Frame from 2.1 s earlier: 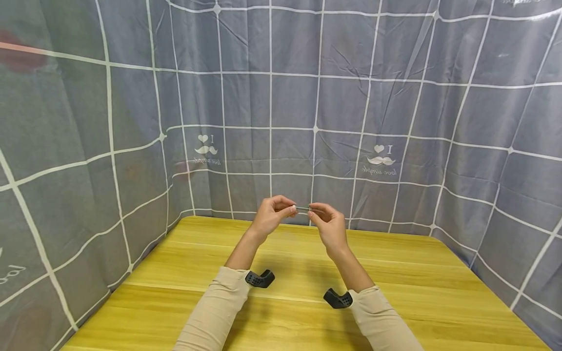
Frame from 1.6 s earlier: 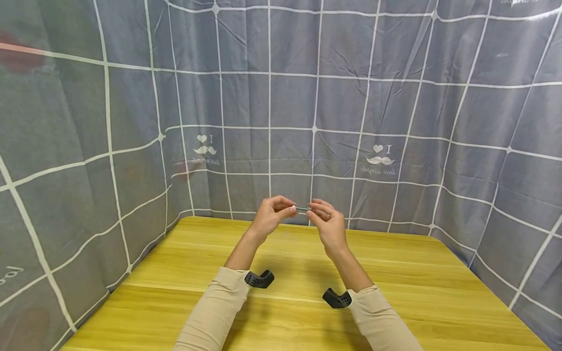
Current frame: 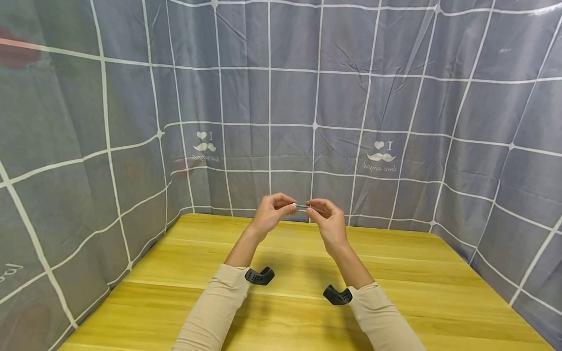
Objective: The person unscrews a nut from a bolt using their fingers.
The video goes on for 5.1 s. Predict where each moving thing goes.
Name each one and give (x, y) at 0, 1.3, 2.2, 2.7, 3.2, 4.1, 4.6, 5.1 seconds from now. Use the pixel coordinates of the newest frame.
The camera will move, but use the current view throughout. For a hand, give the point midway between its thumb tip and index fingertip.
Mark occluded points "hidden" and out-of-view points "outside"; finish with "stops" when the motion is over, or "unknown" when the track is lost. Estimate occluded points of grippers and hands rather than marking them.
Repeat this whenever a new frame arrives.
metal bolt: (301, 206) (301, 205) (301, 205) (301, 208) (298, 210) (282, 217) (270, 229) (268, 238)
small metal nut: (309, 206) (311, 206) (310, 206) (315, 210) (323, 214) (342, 220) (357, 232) (364, 245)
left hand: (293, 206) (293, 205) (293, 206) (293, 209) (291, 210) (274, 218) (263, 230) (260, 240)
right hand: (305, 206) (305, 206) (305, 207) (310, 211) (317, 213) (337, 220) (352, 232) (360, 245)

